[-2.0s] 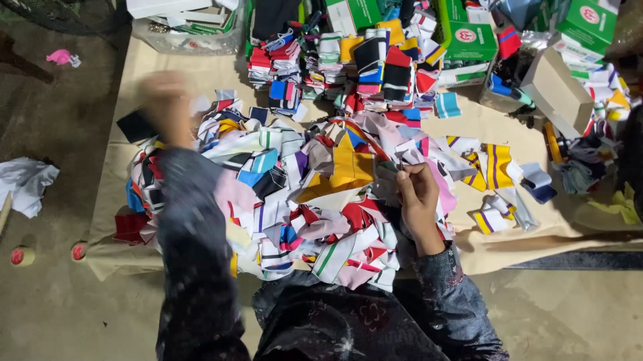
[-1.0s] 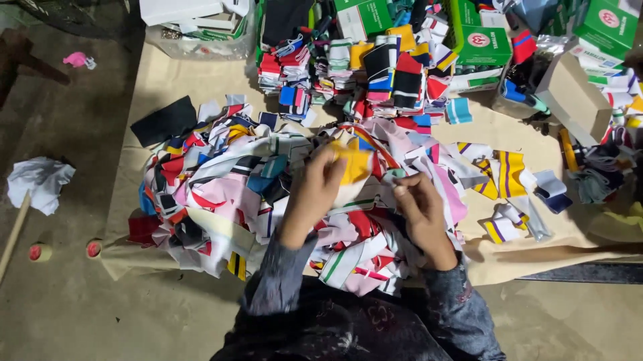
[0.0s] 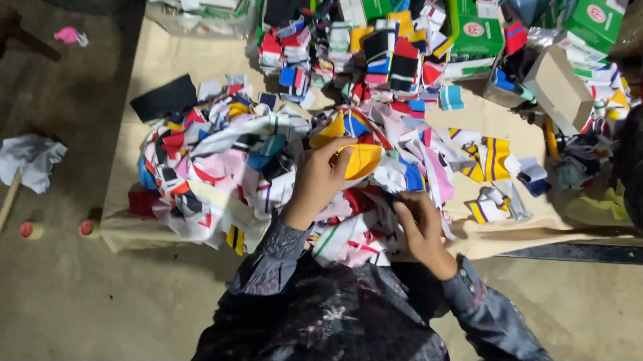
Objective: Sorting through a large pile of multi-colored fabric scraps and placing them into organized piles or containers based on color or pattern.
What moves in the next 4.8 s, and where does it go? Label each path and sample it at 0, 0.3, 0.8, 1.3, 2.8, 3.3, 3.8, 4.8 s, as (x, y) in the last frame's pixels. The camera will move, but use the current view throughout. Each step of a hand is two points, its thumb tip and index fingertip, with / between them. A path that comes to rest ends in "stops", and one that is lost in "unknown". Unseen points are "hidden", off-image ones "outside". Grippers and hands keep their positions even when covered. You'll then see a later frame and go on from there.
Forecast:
yellow fabric strip with white edge: (359, 160) (359, 182) (347, 176) (376, 176) (397, 154) (418, 138) (361, 145) (360, 152)
small dark thread snips: (396, 202) (383, 198) (389, 187) (421, 185) (430, 95) hidden hidden (384, 172)
left hand: (349, 150)/(359, 142) (353, 154)/(357, 150) (344, 175)/(340, 175) (391, 248)/(407, 250) (408, 213)/(397, 212) (369, 171)/(367, 152) (350, 176)/(359, 173) (360, 134)/(365, 101)
right hand: (400, 203)/(399, 197) (389, 198)/(382, 194) (396, 186)/(390, 186) (430, 174)/(425, 174) (438, 51)/(441, 63) (519, 75)/(509, 90) (388, 66)/(387, 66) (388, 171)/(381, 174)

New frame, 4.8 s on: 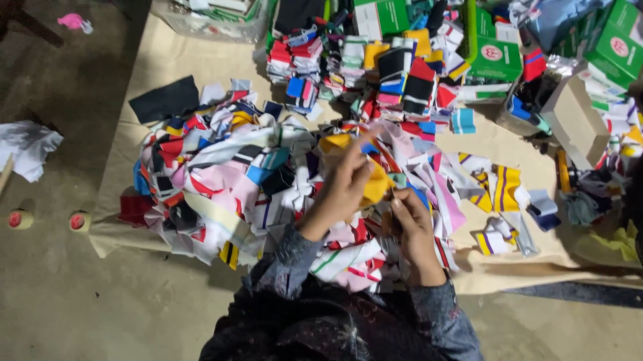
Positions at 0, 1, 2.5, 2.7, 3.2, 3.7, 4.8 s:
yellow fabric strip with white edge: (370, 180) (409, 184) (392, 155) (384, 152) (367, 191) (385, 197) (378, 181)
small dark thread snips: (392, 201) (435, 196) (389, 181) (386, 180) (369, 229) (400, 242) (383, 205)
left hand: (371, 165)/(380, 131) (412, 167)/(423, 162) (395, 154)/(399, 138) (389, 159)/(393, 138) (370, 210)/(380, 195) (379, 205)/(389, 192) (382, 200)/(391, 169)
right hand: (397, 201)/(389, 202) (442, 182)/(436, 185) (395, 166)/(381, 171) (392, 172)/(377, 177) (375, 229)/(359, 233) (408, 239)/(394, 236) (387, 203)/(371, 215)

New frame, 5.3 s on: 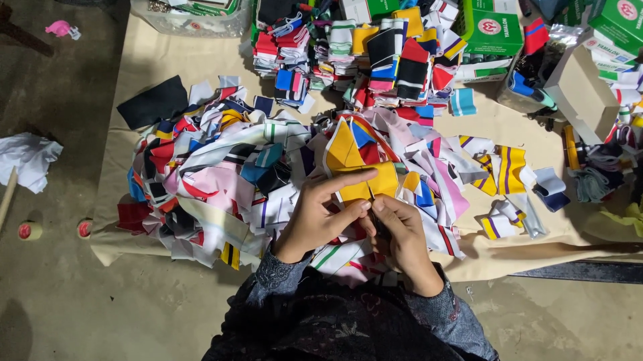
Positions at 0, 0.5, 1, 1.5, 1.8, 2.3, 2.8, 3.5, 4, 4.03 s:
left hand: (368, 204)/(378, 172) (366, 192)/(377, 170) (369, 201)/(378, 168) (365, 190)/(374, 169) (367, 196)/(369, 164) (371, 200)/(376, 166) (366, 196)/(376, 173) (354, 195)/(358, 158) (357, 197)/(359, 149) (359, 200)/(361, 152)
right hand: (377, 197)/(362, 214) (375, 199)/(359, 214) (375, 200)/(359, 210) (375, 200)/(362, 214) (374, 201)/(360, 213) (374, 201)/(359, 211) (375, 199)/(362, 211) (374, 204)/(367, 191) stops

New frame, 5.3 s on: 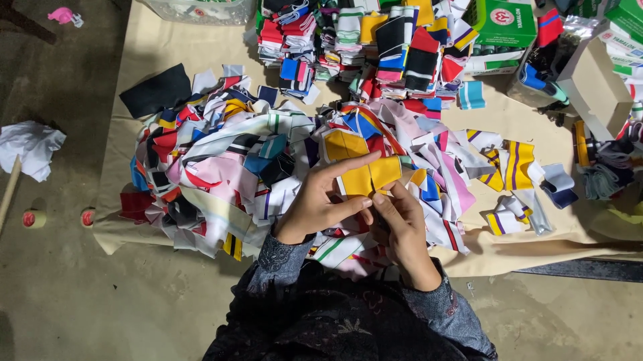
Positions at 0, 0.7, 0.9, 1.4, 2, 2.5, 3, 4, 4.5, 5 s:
left hand: (369, 199)/(377, 155) (367, 186)/(382, 163) (368, 181)/(380, 161) (373, 201)/(381, 154) (368, 203)/(381, 156) (370, 205)/(384, 160) (367, 184)/(380, 158) (363, 200)/(369, 156) (367, 206)/(377, 161) (371, 211)/(382, 167)
right hand: (376, 195)/(367, 184) (376, 191)/(369, 184) (377, 193)/(371, 188) (378, 192)/(373, 185) (378, 193)/(368, 200) (377, 189)/(368, 195) (374, 192)/(364, 197) (369, 192)/(359, 197) (378, 198)/(370, 203) (380, 203)/(370, 207)

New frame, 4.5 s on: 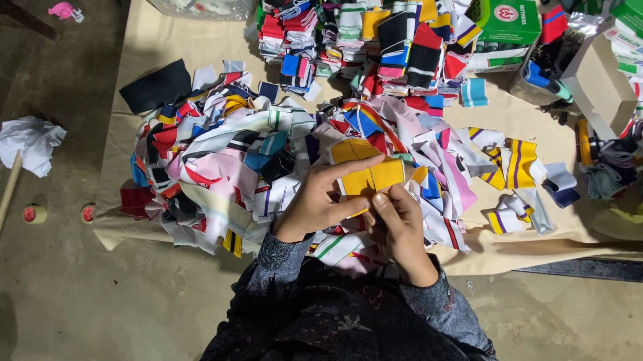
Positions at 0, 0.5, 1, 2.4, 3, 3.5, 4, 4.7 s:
yellow fabric strip with white edge: (370, 176) (373, 181) (373, 184) (375, 185) (370, 175) (343, 175) (358, 163) (371, 163)
small dark thread snips: (375, 196) (380, 200) (379, 203) (379, 199) (368, 195) (367, 213) (383, 198) (378, 185)
left hand: (370, 203)/(381, 157) (375, 208)/(386, 163) (375, 215)/(385, 167) (381, 226)/(391, 161) (353, 171)/(368, 148) (337, 194)/(346, 189) (345, 153)/(363, 132) (374, 172)/(385, 134)
right hand: (381, 195)/(373, 200) (384, 199)/(373, 204) (384, 203)/(371, 202) (385, 198)/(380, 208) (371, 196)/(363, 201) (367, 202)/(364, 210) (390, 197)/(375, 196) (380, 196)/(363, 199)

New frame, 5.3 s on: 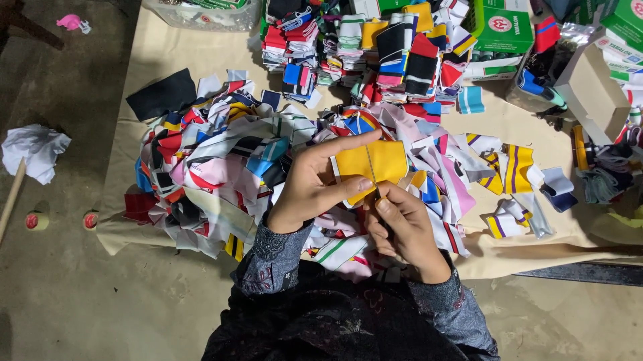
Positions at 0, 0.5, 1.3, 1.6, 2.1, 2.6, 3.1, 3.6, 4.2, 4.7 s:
yellow fabric strip with white edge: (370, 165) (375, 174) (375, 182) (375, 183) (368, 172) (368, 171) (370, 171) (374, 177) (376, 181) (367, 181)
small dark thread snips: (377, 189) (382, 197) (380, 203) (379, 202) (376, 189) (375, 190) (377, 192) (379, 197) (380, 199) (373, 197)
left hand: (372, 184)/(378, 132) (377, 199)/(387, 148) (373, 205)/(389, 161) (372, 202)/(387, 161) (369, 167)/(381, 148) (370, 182)/(378, 143) (371, 192)/(376, 144) (378, 204)/(384, 155) (379, 205)/(389, 161) (373, 193)/(383, 158)
right hand: (382, 199)/(365, 206) (385, 202)/(372, 212) (382, 206)/(370, 218) (383, 203)/(370, 220) (380, 190)/(369, 210) (379, 193)/(363, 204) (383, 194)/(366, 208) (384, 200)/(368, 210) (383, 200)/(370, 215) (377, 200)/(365, 214)

